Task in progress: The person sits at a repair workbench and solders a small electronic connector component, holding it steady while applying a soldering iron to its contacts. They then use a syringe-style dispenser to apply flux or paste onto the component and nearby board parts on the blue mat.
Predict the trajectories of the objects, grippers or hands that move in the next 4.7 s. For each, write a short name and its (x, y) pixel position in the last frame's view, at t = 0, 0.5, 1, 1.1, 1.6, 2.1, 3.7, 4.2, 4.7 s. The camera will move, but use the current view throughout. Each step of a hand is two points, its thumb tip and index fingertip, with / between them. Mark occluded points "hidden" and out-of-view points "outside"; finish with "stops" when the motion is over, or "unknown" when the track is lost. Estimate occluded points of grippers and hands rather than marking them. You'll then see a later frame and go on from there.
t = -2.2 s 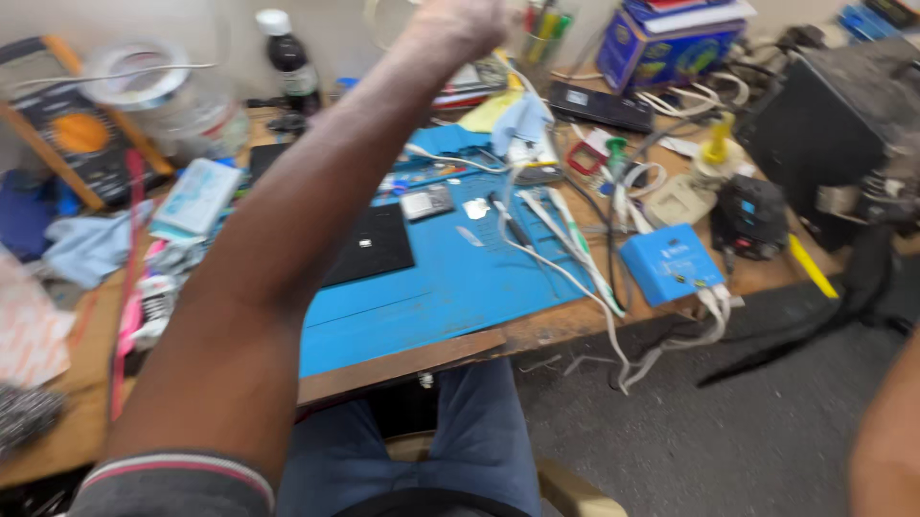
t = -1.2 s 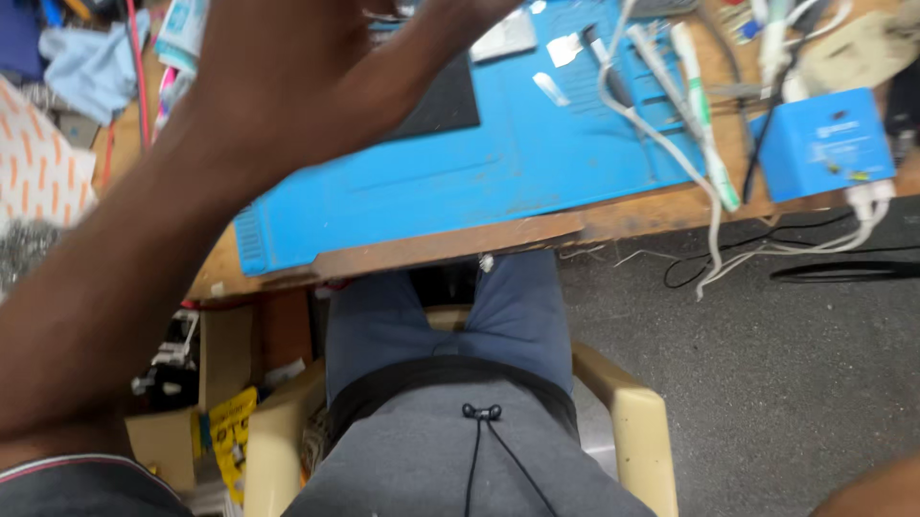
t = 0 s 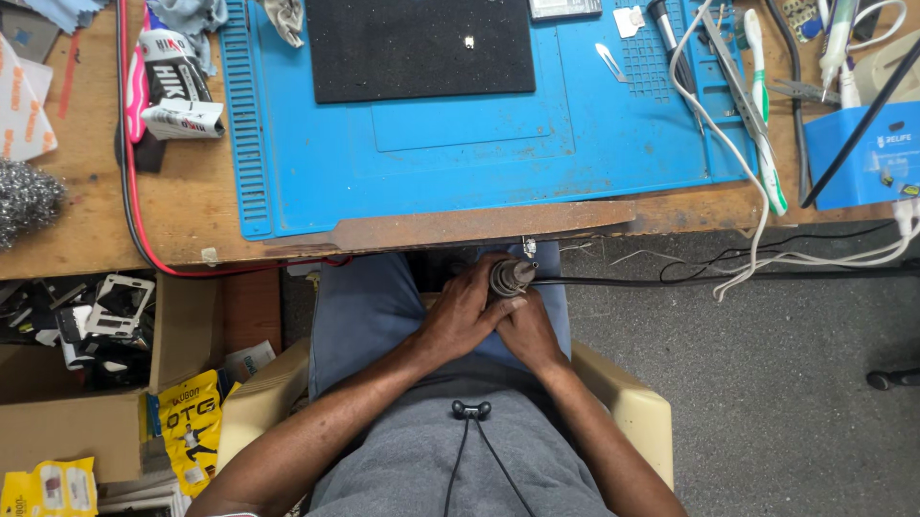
hot air gun handpiece with metal nozzle: (509, 279) (529, 250) (510, 267) (510, 271) (556, 233) (555, 207) (565, 284) (562, 275) (505, 164)
long silver tweezers: (735, 86) (735, 86) (735, 86) (735, 86) (770, 51) outside hidden hidden hidden
white charging cable: (742, 162) (742, 162) (742, 162) (742, 162) (780, 46) (772, 48) hidden (840, 178) (853, 39)
left hand: (523, 301)/(512, 257) (552, 269)/(525, 225) (525, 292)/(514, 249) (530, 294)/(518, 251) (578, 260)/(561, 213) (575, 231)/(554, 186) (595, 318)/(567, 255) (596, 306)/(572, 248) (532, 186)/(513, 138)
right hand: (492, 302)/(490, 291) (566, 298)/(569, 279) outside outside outside (819, 30)/outside unknown

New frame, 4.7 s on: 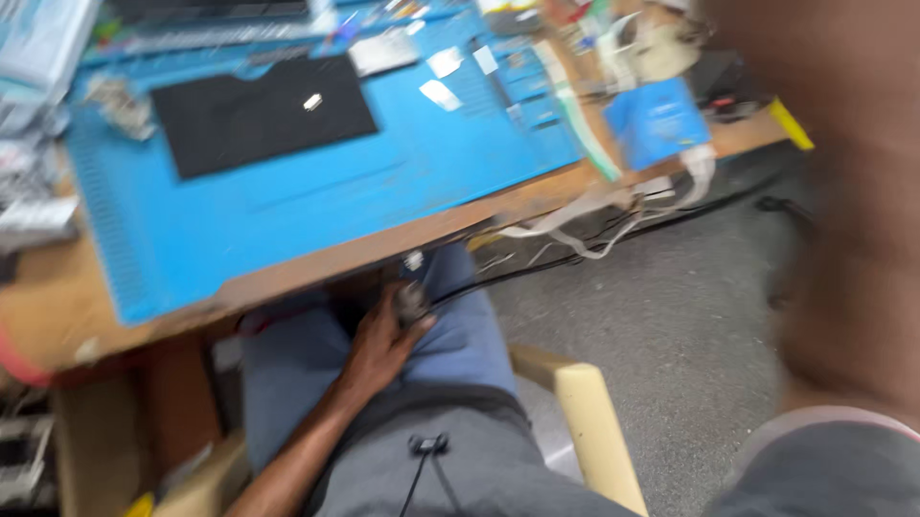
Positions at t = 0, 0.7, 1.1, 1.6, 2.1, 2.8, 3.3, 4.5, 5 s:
hot air gun handpiece with metal nozzle: (411, 302) (413, 255) (426, 251) (439, 238) (455, 237) (451, 233) (452, 229) (450, 246) (448, 243)
long silver tweezers: hidden (699, 283) (544, 222) (540, 193) (555, 189) (549, 184) (549, 177) (548, 193) (540, 194)
white charging cable: (568, 240) (623, 158) stops
left hand: (434, 318)/(411, 283) (430, 273)/(402, 238) (444, 268)/(417, 236) (456, 256)/(426, 226) (473, 254)/(442, 224) (470, 251)/(439, 221) (472, 246)/(439, 217) (471, 264)/(445, 237) (468, 262)/(442, 236)
right hand: (638, 28)/(646, 49) (743, 264)/(679, 279) (542, 218)/(537, 209) (539, 187)/(536, 182) (553, 182)/(549, 178) (546, 176)/(543, 171) (547, 169)/(543, 165) (546, 185)/(542, 176) (534, 187)/(534, 176)

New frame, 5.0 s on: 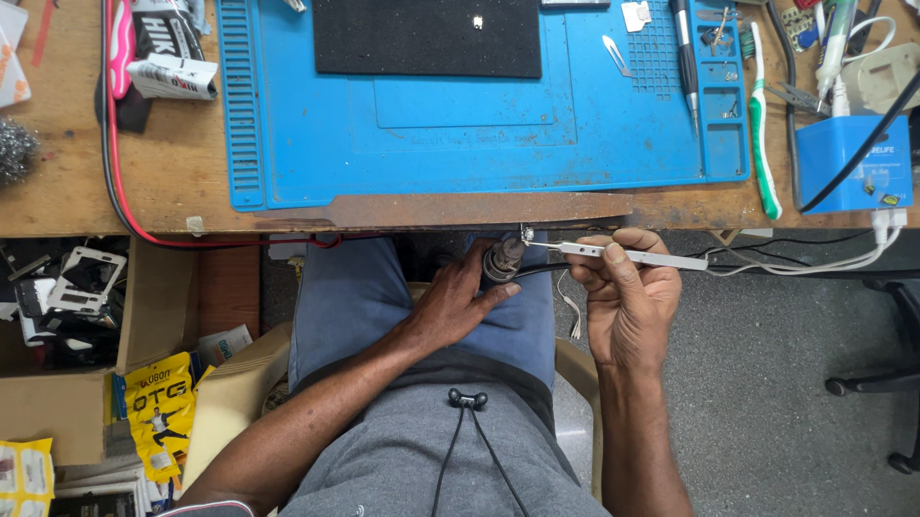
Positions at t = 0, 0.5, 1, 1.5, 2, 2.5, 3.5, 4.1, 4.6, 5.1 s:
hot air gun handpiece with metal nozzle: (502, 260) (500, 261) (507, 246) (516, 222) (514, 228) (518, 227) (523, 215) stops
long silver tweezers: (620, 254) (613, 257) (629, 243) (644, 208) (639, 214) (637, 209) (643, 196) stops
left hand: (515, 288)/(498, 249) (513, 288)/(497, 250) (523, 270)/(505, 229) (530, 249)/(513, 212) (527, 253)/(510, 216) (533, 251)/(515, 214) (538, 241)/(519, 203) (533, 233)/(513, 195) (533, 236)/(516, 200) (532, 241)/(516, 202)
right hand: (616, 249)/(621, 234) (607, 249)/(615, 239) (629, 232)/(634, 221) (647, 201)/(652, 191) (640, 206)/(645, 195) (640, 200)/(644, 189) (640, 187)/(647, 176) stops

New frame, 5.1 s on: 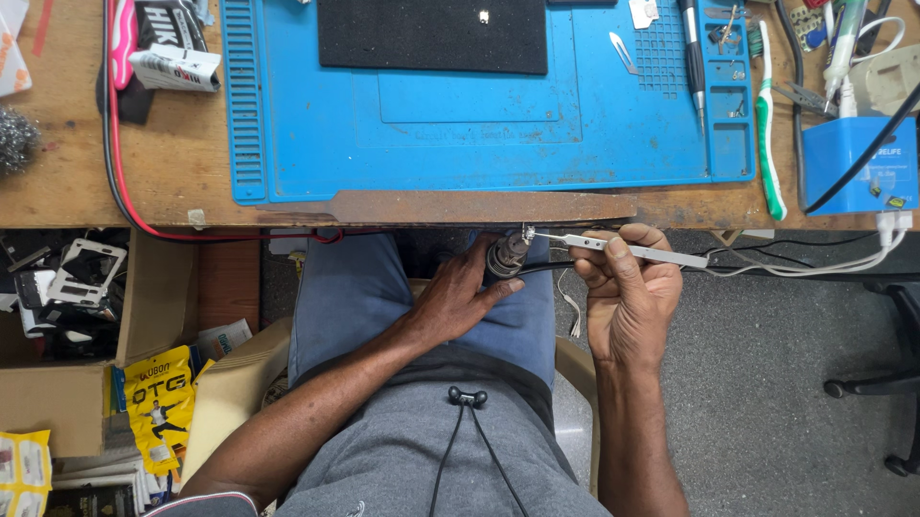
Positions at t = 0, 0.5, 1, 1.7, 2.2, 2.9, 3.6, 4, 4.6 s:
hot air gun handpiece with metal nozzle: (506, 256) (505, 244) (511, 245) (508, 236) (499, 230) (495, 225) (431, 262) (456, 234) (617, 261)
long silver tweezers: (621, 248) (624, 231) (627, 228) (626, 218) (611, 211) (605, 204) (816, 214) (773, 204) hidden
left hand: (519, 285)/(504, 242) (519, 273)/(503, 232) (524, 273)/(507, 233) (522, 262)/(506, 223) (513, 257)/(498, 218) (508, 252)/(493, 214) (464, 296)/(466, 259) (489, 269)/(489, 229) (644, 323)/(648, 251)
right hand: (618, 241)/(625, 230) (621, 225)/(627, 214) (624, 224)/(630, 213) (624, 210)/(631, 197) (610, 204)/(616, 192) (605, 198)/(614, 186) (787, 185)/(808, 183) (745, 171)/(763, 161) (703, 314)/(702, 288)

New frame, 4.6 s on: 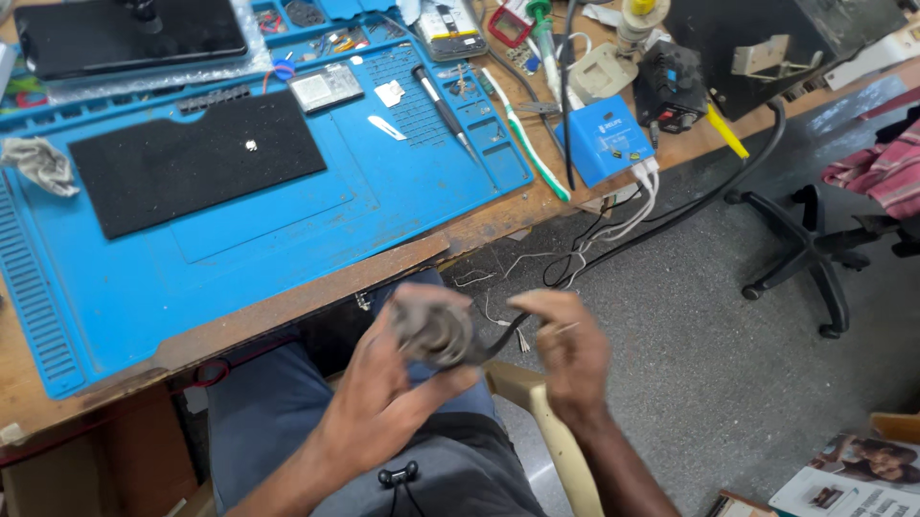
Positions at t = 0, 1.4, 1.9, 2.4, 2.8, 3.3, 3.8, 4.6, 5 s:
long silver tweezers: hidden hidden (654, 218) (465, 294) (457, 293) (388, 183) (476, 142) (477, 125) (472, 120)
long rusty flat metal file: (285, 310) (285, 310) (285, 310) (371, 268) (367, 260) (204, 231) outside outside (5, 153)
small connector circuit board: (362, 300) (362, 300) (362, 300) (362, 300) (435, 265) (389, 186) (384, 162) stops
left hand: (474, 374)/(460, 311) (325, 346)/(305, 313) (378, 273)/(365, 230) (330, 291)/(321, 250) (317, 284)/(305, 240) (72, 328)/(5, 275) outside outside (48, 262)/(25, 225)

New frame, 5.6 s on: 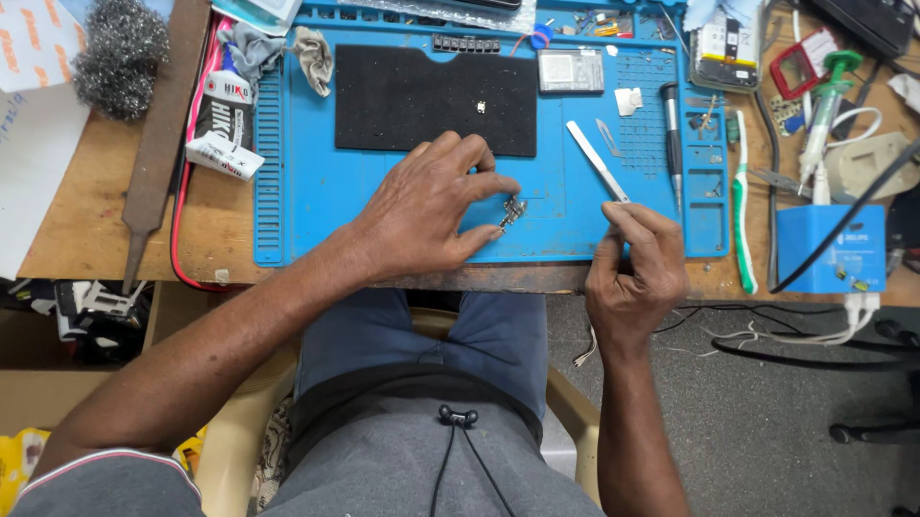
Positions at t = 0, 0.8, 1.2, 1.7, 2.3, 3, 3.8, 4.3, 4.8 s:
long silver tweezers: (607, 175) (616, 159) (629, 163) (632, 176) (634, 174) (620, 176) (628, 255) (622, 260) (619, 262)
small connector circuit board: (512, 213) (530, 197) (530, 197) (534, 216) (520, 222) (498, 219) (510, 209) stops
left hand: (490, 236)/(505, 190) (505, 230)/(494, 195) (510, 221)/(517, 193) (519, 230)/(538, 203) (513, 233)/(516, 201) (482, 230)/(487, 205) (494, 221)/(497, 198) (494, 227)/(496, 202) (493, 229)/(496, 205)
right hand: (616, 225)/(611, 203) (633, 217)/(628, 191) (650, 222)/(642, 197) (653, 233)/(647, 208) (655, 231)/(651, 205) (642, 221)/(652, 174) (569, 233)/(582, 226) (560, 241)/(572, 233) (560, 242)/(571, 236)

